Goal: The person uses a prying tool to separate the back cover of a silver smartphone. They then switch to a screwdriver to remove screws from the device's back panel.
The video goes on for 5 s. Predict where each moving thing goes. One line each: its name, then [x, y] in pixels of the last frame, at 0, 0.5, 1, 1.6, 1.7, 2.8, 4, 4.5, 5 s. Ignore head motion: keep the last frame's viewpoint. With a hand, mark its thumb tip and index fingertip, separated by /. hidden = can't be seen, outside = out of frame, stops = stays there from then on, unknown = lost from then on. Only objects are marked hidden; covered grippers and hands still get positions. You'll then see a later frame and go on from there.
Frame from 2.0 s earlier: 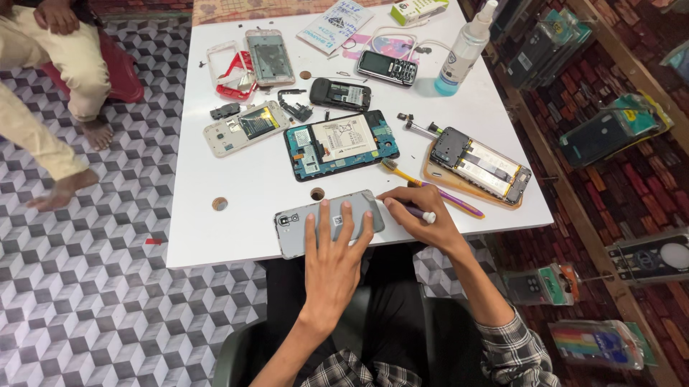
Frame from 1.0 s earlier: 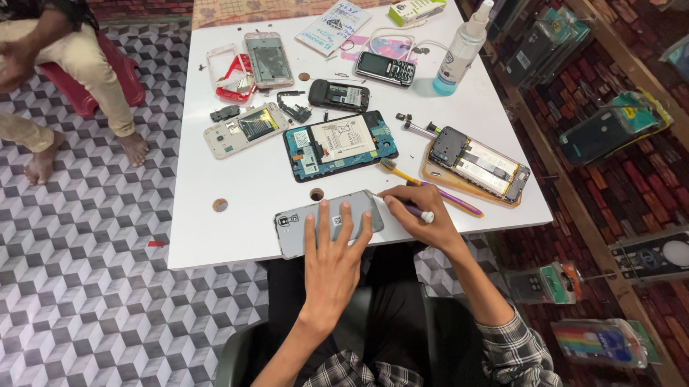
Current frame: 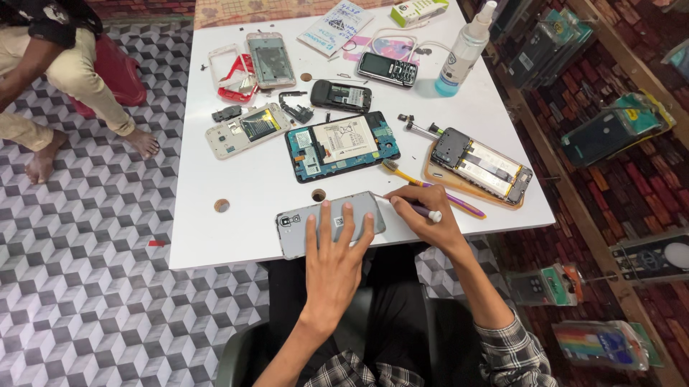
silver smartphone: [331, 224] [307, 216] [299, 207] [293, 225] [283, 233] [298, 240] [286, 220] stops
purple screwdriver with white cap: [411, 206] [417, 198] [403, 221] [407, 219] [407, 218] [409, 215] [388, 216] stops
left hand: [353, 249]/[369, 213] [356, 255]/[345, 225] [340, 240]/[338, 218] [309, 278]/[325, 261] [297, 285]/[311, 270] [315, 283]/[312, 263] [339, 250]/[335, 229] stops
right hand: [394, 203]/[389, 198] [399, 196]/[385, 187] [379, 225]/[374, 220] [383, 223]/[376, 222] [385, 223]/[377, 223] [386, 218]/[379, 215] [371, 219]/[366, 222] stops

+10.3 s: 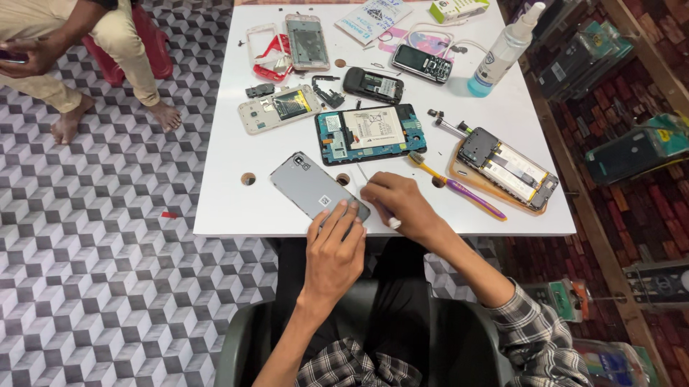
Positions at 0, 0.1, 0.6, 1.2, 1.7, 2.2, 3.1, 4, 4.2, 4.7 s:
purple screwdriver with white cap: [380, 200] [388, 200] [377, 202] [385, 207] [376, 213] [379, 204] [374, 204] [440, 150] [464, 150] [418, 224]
right hand: [372, 201]/[366, 195] [371, 202]/[367, 198] [367, 206]/[364, 198] [369, 212]/[368, 206] [378, 217]/[363, 206] [367, 211]/[362, 199] [375, 210]/[364, 199] [430, 160]/[454, 173] [440, 149]/[451, 151] [403, 219]/[395, 207]

